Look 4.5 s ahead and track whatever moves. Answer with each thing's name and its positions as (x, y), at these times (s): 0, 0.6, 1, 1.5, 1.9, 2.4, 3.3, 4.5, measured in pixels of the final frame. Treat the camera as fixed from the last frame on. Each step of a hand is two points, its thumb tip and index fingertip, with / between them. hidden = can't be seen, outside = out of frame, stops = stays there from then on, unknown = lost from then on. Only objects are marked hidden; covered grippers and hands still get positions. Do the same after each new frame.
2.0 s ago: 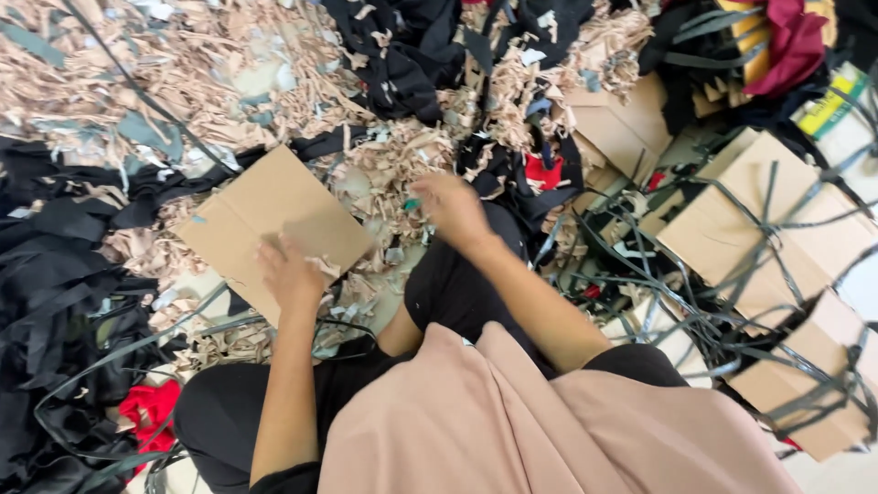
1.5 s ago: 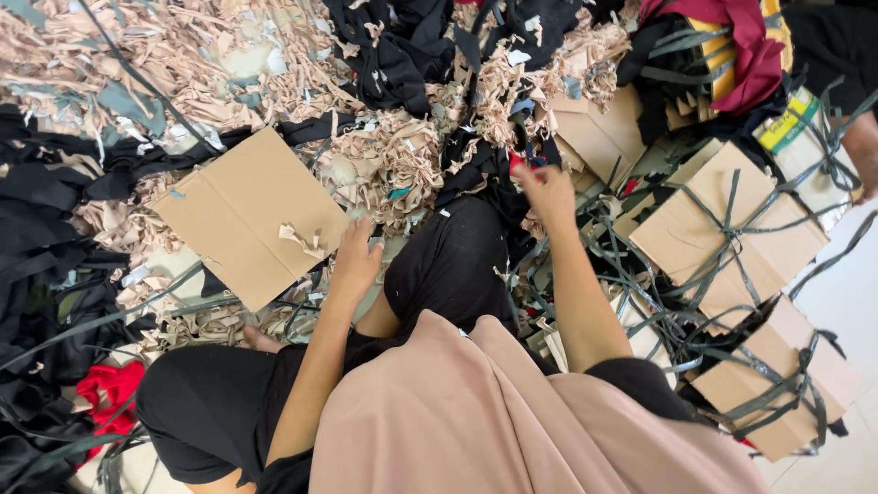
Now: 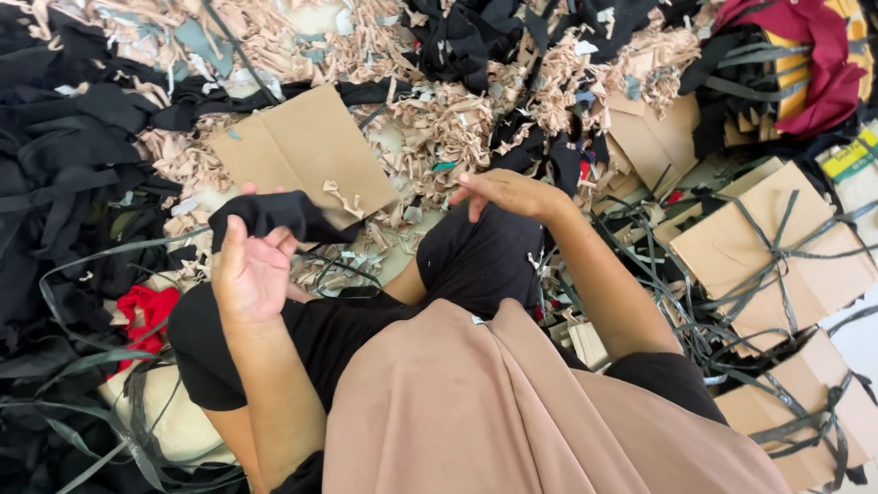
wide black fabric strip: (281, 215) (355, 243) (310, 190) (229, 119) (277, 200) (289, 209) (262, 187) (266, 178)
left hand: (227, 214)/(253, 201) (352, 236)/(353, 228) (294, 177)/(299, 193) (248, 173)/(255, 181) (325, 241)/(326, 244) (304, 250)/(296, 239) (316, 252)/(293, 236) (422, 218)/(421, 203)
right hand: (460, 178)/(449, 203) (372, 267)/(381, 270) (306, 169)/(311, 171) (257, 174)/(265, 159) (324, 227)/(334, 219) (269, 181)/(286, 155) (249, 131)/(215, 97) (416, 258)/(403, 248)

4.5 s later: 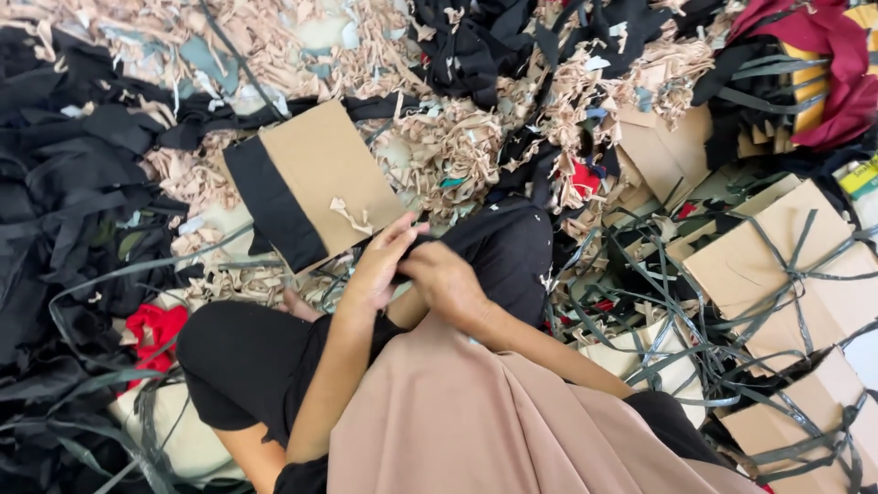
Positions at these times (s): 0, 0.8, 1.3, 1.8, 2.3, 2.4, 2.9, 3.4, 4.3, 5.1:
black fabric strip: (413, 254) (378, 219) (162, 285) (201, 289) (235, 282) (238, 287) (203, 289) (255, 282) (269, 205) (259, 180)
left hand: (414, 231)/(413, 214) (371, 292)/(378, 259) (313, 255)/(311, 236) (291, 241)/(292, 235) (304, 246)/(302, 243) (304, 245)/(303, 245) (292, 249)/(294, 251) (327, 282)/(323, 276) (351, 276)/(350, 270) (340, 279)/(328, 262)
right hand: (408, 271)/(394, 261) (438, 170)/(450, 180) (292, 188)/(297, 204) (305, 204)/(305, 206) (332, 224)/(327, 224) (332, 230)/(329, 227) (307, 227)/(306, 223) (363, 250)/(357, 262) (298, 136)/(294, 103) (305, 245)/(298, 238)

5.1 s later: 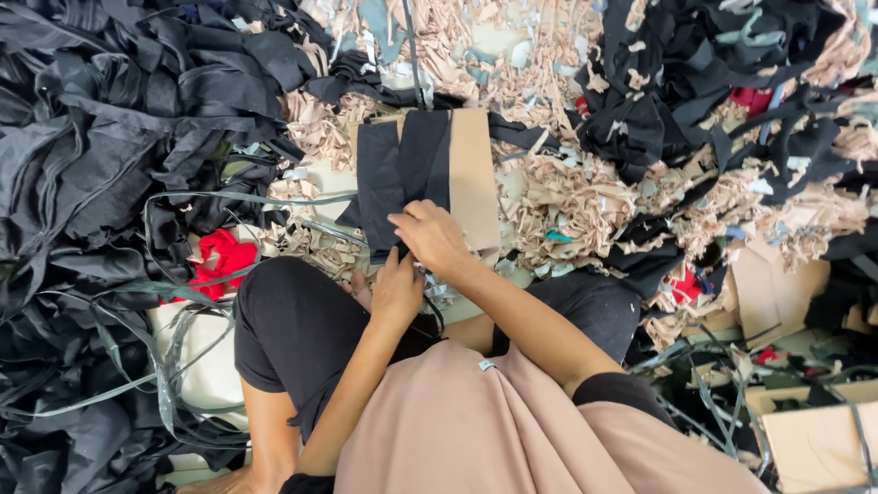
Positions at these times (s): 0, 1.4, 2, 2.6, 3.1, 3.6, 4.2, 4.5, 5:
black fabric strip: (425, 172) (462, 165) (511, 210) stops
black fabric strip with thin tail: hidden hidden (648, 274) (671, 284) (660, 245) (606, 262) (538, 276) (569, 273) (672, 285)
left hand: (418, 273)/(410, 251) (404, 237)/(376, 208) (625, 266)/(630, 245) (667, 297)/(659, 285) (618, 260)/(613, 249) (607, 257)/(600, 246) (584, 266)/(593, 237) (524, 258)/(529, 228) (672, 332)/(676, 325)
right hand: (397, 227)/(392, 217) (420, 208)/(413, 203) (673, 283)/(675, 293) (637, 303)/(646, 305) (725, 259)/(735, 257) (561, 298)/(569, 294) (593, 241)/(551, 221) (628, 270)/(655, 236) (735, 275)/(789, 231)

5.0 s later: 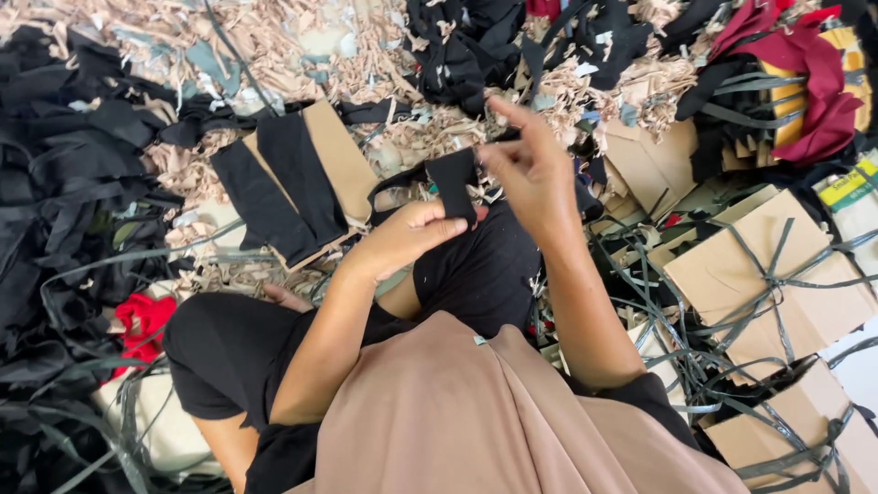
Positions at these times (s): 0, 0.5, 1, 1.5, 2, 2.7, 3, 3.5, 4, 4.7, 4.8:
black fabric strip with thin tail: (446, 182) (409, 186) (400, 201) (375, 189) (365, 207) (346, 206) (338, 233) (320, 213) (313, 173) (353, 87) (353, 87)
left hand: (469, 222)/(479, 217) (395, 170)/(412, 170) (400, 202)/(391, 162) (389, 203)/(395, 180) (391, 203)/(391, 174) (347, 210)/(357, 208) (357, 272)/(367, 258) (368, 279)/(375, 262) (319, 224)/(318, 199) (329, 163)/(312, 139) (328, 172)/(307, 144)
right hand: (483, 154)/(492, 102) (430, 178)/(439, 178) (416, 167)/(409, 134) (390, 196)/(382, 124) (379, 200)/(366, 195) (375, 212)/(367, 191) (377, 210)/(352, 207) (352, 176)/(328, 177) (363, 259)/(346, 224) (379, 261)/(360, 241) (377, 256)/(361, 240)

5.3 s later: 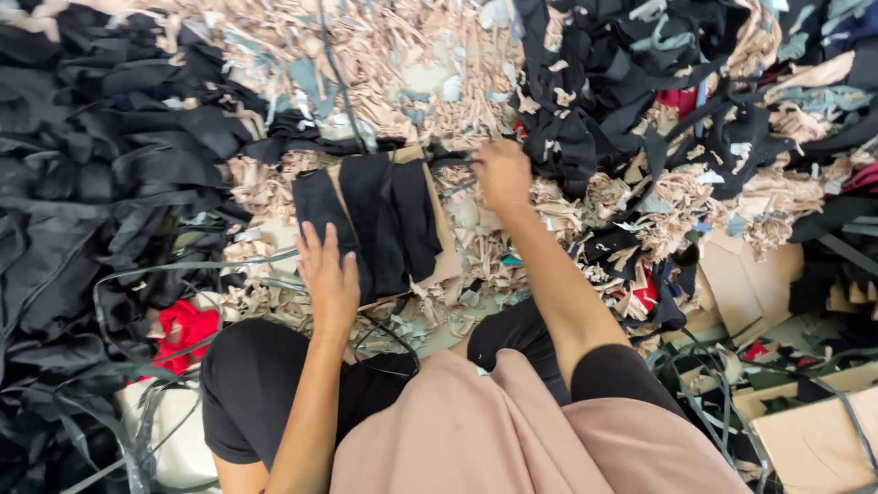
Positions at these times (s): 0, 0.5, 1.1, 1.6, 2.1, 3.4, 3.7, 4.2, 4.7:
flat brown cardboard sheet: (375, 228) (375, 228) (379, 197) (390, 221) (376, 244) (404, 225) stops
long dark fabric scrap: (450, 155) (509, 139) (441, 115) (438, 146) stops
clump of beige fabric shreds: (494, 233) (494, 233) (494, 233) (494, 233) (494, 233) (547, 217) (574, 210) (782, 149) (778, 180)
left hand: (351, 256)/(331, 226) (418, 256)/(399, 226) (423, 263)/(401, 228) (385, 247)/(357, 221) (388, 257)/(371, 229) (407, 261)/(393, 228) (404, 254)/(391, 223) (397, 247)/(384, 217) (396, 245)/(381, 218)
right hand: (474, 166)/(481, 156) (572, 121)/(579, 110) (491, 112)/(511, 84) (481, 225)/(495, 208) (473, 209)/(475, 186) (557, 209)/(542, 194) (599, 193)/(597, 176) (811, 143)/(815, 121) (760, 159)/(787, 135)

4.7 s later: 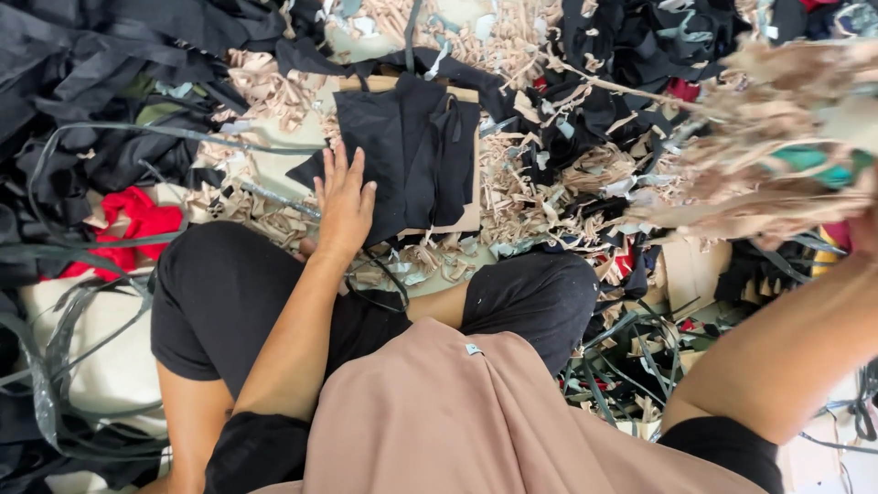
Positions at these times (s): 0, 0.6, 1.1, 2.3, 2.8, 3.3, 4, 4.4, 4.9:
clump of beige fabric shreds: (775, 144) (400, 160) (396, 150) (414, 152) (416, 143) (423, 161) (423, 161) (403, 160) (395, 162)
small tangle of beige fabric strands: hidden hidden hidden hidden hidden hidden (563, 150) (486, 124) hidden
left hand: (371, 182)/(359, 150) (361, 178)/(350, 144) (396, 188)/(385, 152) (391, 178)/(370, 142) (389, 178)/(367, 142) (400, 188)/(386, 151) (405, 198)/(392, 164) (378, 187)/(374, 156) (368, 189)/(363, 159)
right hand: (742, 139)/(771, 119) (403, 146)/(414, 111) (406, 186)/(399, 173) (420, 173)/(425, 148) (428, 161)/(427, 140) (469, 132)/(462, 114) (602, 175)/(596, 174) (512, 172)/(505, 163) (489, 72)/(491, 58)

